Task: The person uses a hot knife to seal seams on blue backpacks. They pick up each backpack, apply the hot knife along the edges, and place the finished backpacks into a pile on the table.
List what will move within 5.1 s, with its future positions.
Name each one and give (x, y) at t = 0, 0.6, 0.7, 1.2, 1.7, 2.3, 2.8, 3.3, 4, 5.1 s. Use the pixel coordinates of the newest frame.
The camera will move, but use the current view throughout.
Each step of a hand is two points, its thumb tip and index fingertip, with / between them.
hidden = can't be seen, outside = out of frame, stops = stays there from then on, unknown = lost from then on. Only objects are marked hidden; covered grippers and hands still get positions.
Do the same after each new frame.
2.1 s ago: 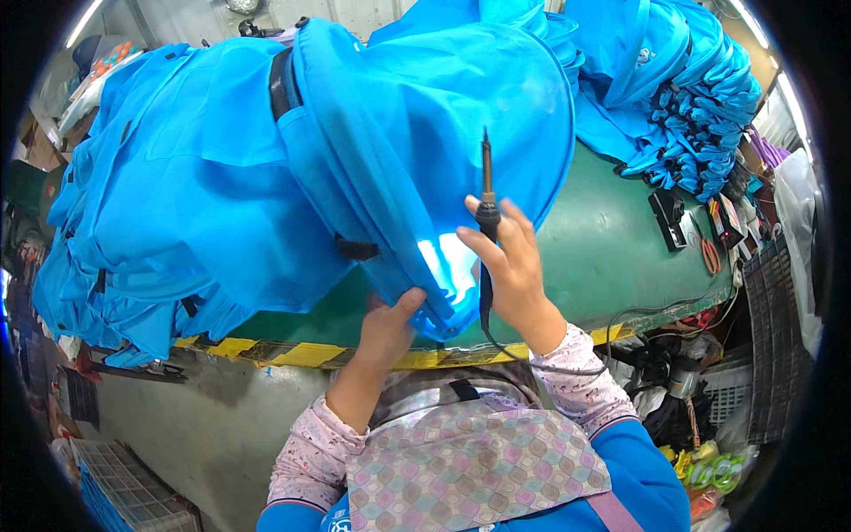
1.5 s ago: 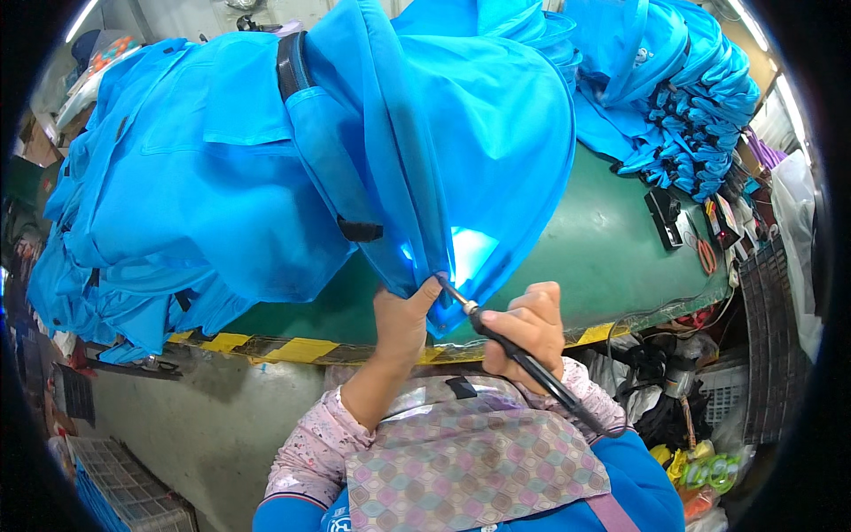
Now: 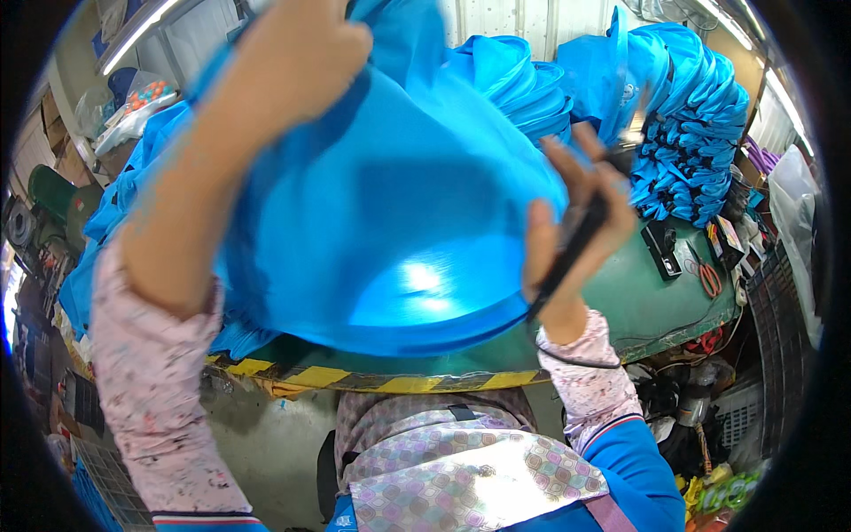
black corded hot knife: (598, 206) (545, 203) (520, 182) (473, 197) (439, 382) (464, 327) (469, 302) (428, 371) (578, 263) (609, 202)
blue backpack with bear print: (386, 206) (395, 212) (413, 211) (409, 217) (426, 222) (431, 218) (453, 219) (467, 221) (451, 205) (487, 82)
left hand: (341, 37)/(356, 3) (387, 16)/outside (398, 267)/(399, 240) (392, 315)/(391, 295) (405, 309)/(401, 294) (415, 308)/(411, 298) (402, 314)/(399, 307) (411, 310)/(401, 314) (447, 327)/(413, 289) (529, 209)/(539, 165)
right hand: (529, 203)/(595, 159) (469, 226)/(515, 200) (464, 196)/(506, 156) (403, 228)/(442, 195) (425, 374)/(424, 363) (440, 339)/(437, 323) (441, 314)/(440, 304) (413, 361)/(409, 348) (568, 242)/(603, 227) (604, 214)/(609, 196)

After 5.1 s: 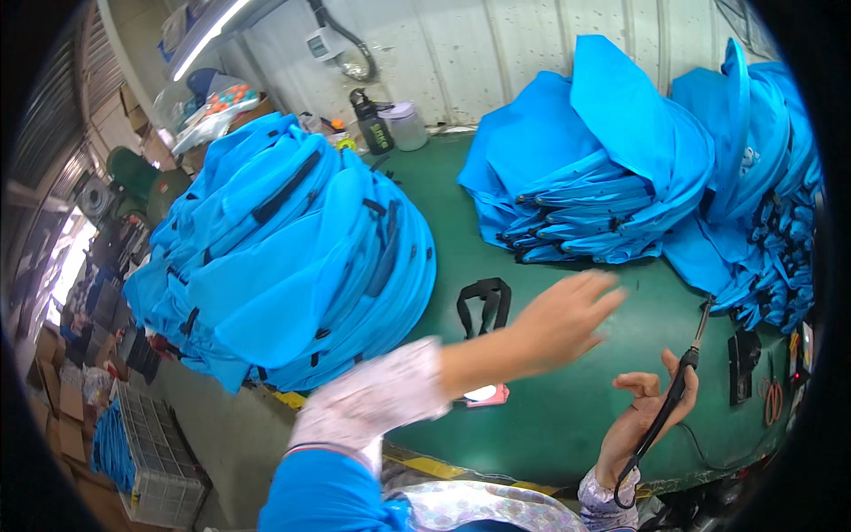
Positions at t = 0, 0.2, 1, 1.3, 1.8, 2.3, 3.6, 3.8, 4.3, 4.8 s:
black corded hot knife: (679, 379) (656, 406) (574, 475) (580, 488) (393, 441) (448, 398) (452, 483) (462, 482) (476, 411) (447, 490)
blue backpack with bear print: (266, 213) (266, 213) (231, 175) (162, 118) (286, 312) (363, 314) (407, 296) (405, 298) (422, 296) (437, 299)
left hand: (593, 341)/(619, 294) (376, 366)/(383, 333) (215, 185)/(200, 166) (83, 85)/(98, 86) (249, 304)/(280, 290) (419, 466)/(415, 448) (442, 418)/(448, 400) (439, 418)/(445, 400) (419, 413)/(424, 388) (442, 415)/(437, 385)
right hand: (663, 404)/(687, 361) (632, 435)/(663, 388) (531, 481)/(585, 450) (537, 489)/(592, 465) (356, 445)/(365, 444) (405, 396)/(428, 398) (447, 463)/(439, 463) (442, 469)/(439, 465) (431, 417)/(449, 410) (432, 477)/(436, 466)

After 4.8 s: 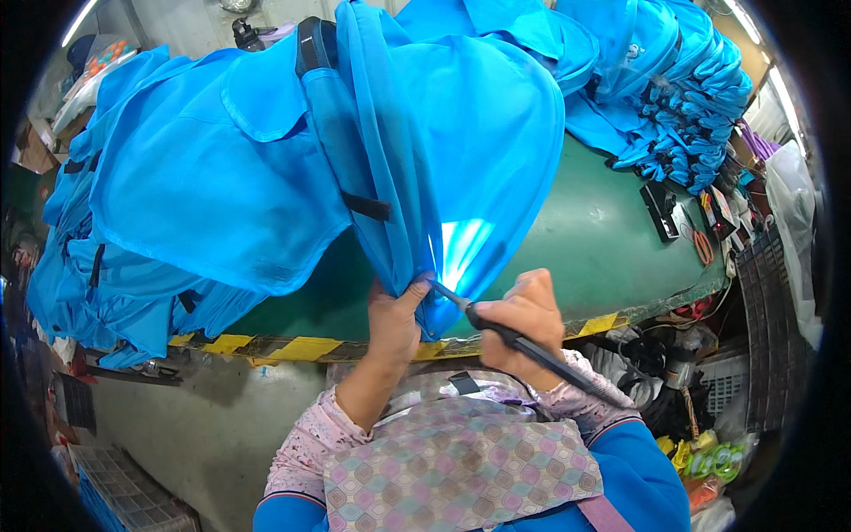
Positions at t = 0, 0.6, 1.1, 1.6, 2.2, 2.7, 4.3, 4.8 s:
black corded hot knife: (503, 332) (562, 270) (590, 188) (719, 235) (552, 201) (545, 180) (538, 238) (507, 360)
blue backpack with bear print: (379, 160) (376, 161) (377, 159) (388, 155) (401, 149) (402, 161) (452, 166) (490, 169)
left hand: (426, 280)/(405, 253) (433, 286)/(415, 259) (380, 73)/(309, 39) unknown
right hand: (471, 329)/(478, 303) (528, 275)/(548, 243) (528, 198)/(577, 165) (661, 178)/(751, 193) (503, 208)/(543, 180) (482, 184)/(527, 164) (481, 250)/(518, 222) (482, 343)/(484, 331)

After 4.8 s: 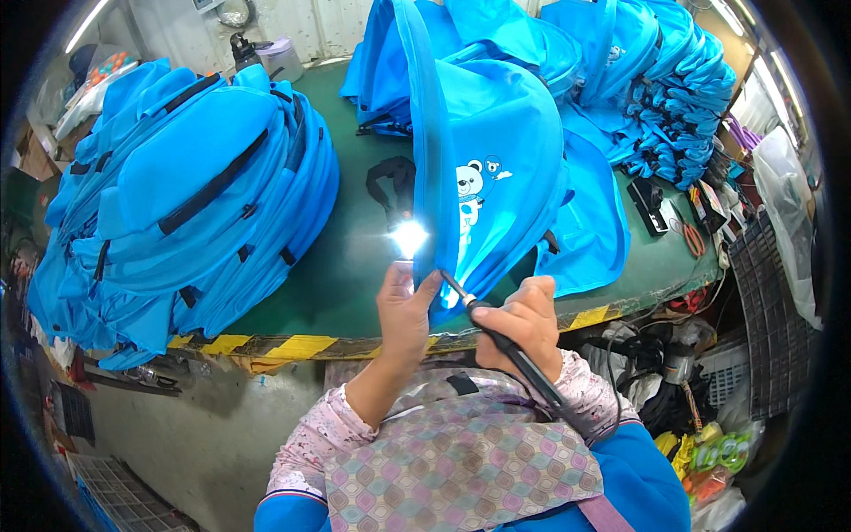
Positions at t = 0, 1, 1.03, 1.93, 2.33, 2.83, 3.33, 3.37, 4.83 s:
black corded hot knife: (500, 338) (577, 163) (572, 150) (609, 163) (590, 180) (552, 202) (563, 214) (560, 217) (558, 180)
blue backpack with bear print: (479, 173) (477, 127) (480, 123) (485, 27) stops
blue backpack with bear print: (160, 120) (160, 120) (160, 120) (160, 120) (160, 120) (131, 143) (160, 105) (153, 99) (327, 166)
left hand: (439, 274)/(424, 272) (473, 276)/(450, 242) (484, 277)/(465, 241) (549, 168)/(557, 140) (234, 246)/(232, 215) (162, 142)/(153, 121) (138, 102)/(124, 59) (148, 116)/(138, 69) (384, 341)/(348, 325)
right hand: (476, 325)/(476, 309) (539, 175)/(588, 144) (513, 172)/(569, 128) (598, 165)/(605, 155) (566, 192)/(582, 165) (519, 221)/(539, 183) (526, 231)/(549, 193) (523, 234)/(546, 195) (513, 154)/(571, 137)

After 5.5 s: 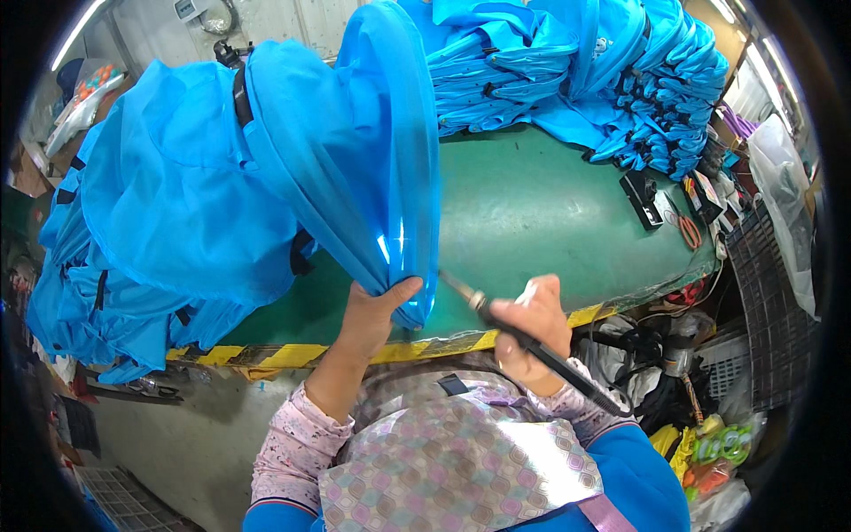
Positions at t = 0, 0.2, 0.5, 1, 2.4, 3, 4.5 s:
black corded hot knife: (512, 330) (483, 346) (476, 346) (469, 224) (532, 294) (570, 184) (563, 156)
blue backpack with bear print: (312, 166) (312, 165) (318, 166) (328, 165) (357, 170) (366, 169) (382, 178)
left hand: (418, 281)/(404, 250) (416, 277)/(408, 252) (417, 282)/(409, 252) (399, 291)/(383, 264) (405, 297)/(393, 275) (326, 84)/(270, 44) (387, 372)/(367, 346)
right hand: (489, 323)/(496, 304) (466, 332)/(465, 319) (451, 330)/(452, 315) (439, 248)/(442, 224) (513, 301)/(516, 266) (517, 190)/(562, 160) (511, 157)/(560, 119)

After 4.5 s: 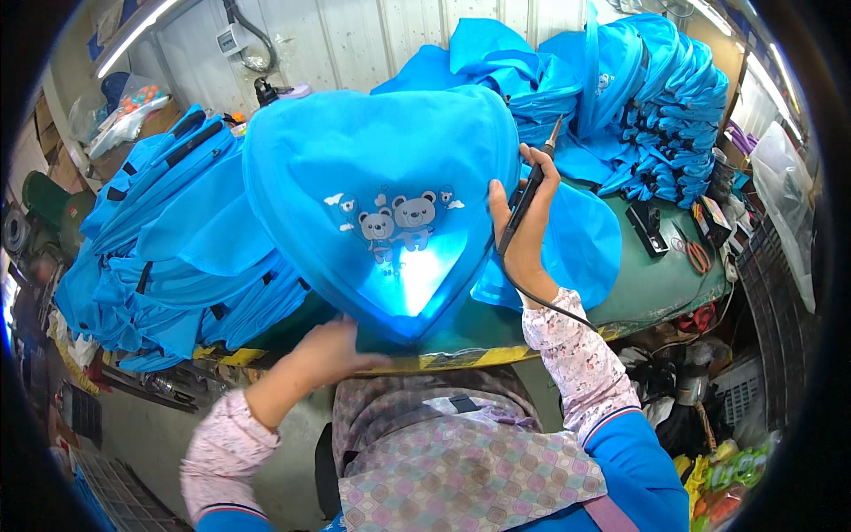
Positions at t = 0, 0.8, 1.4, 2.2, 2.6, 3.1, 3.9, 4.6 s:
black corded hot knife: (533, 180) (462, 338) (482, 310) (457, 320) (449, 339) (555, 235) (577, 174) (570, 182)
blue backpack with bear print: (399, 206) (430, 196) (437, 198) (461, 200) (464, 205) (447, 195) (453, 64) (472, 80)
left hand: (392, 360)/(378, 340) (420, 276)/(416, 267) (424, 277)/(420, 267) (412, 280)/(398, 280) (417, 285)/(402, 283) (399, 273)/(383, 262) (507, 61)/(499, 36) (297, 260)/(307, 231)
right hand: (491, 183)/(530, 150) (446, 330)/(444, 311) (453, 311)/(459, 287) (441, 315)/(431, 296) (434, 332)/(425, 312) (531, 232)/(556, 208) (550, 184)/(577, 167) (555, 193)/(567, 171)

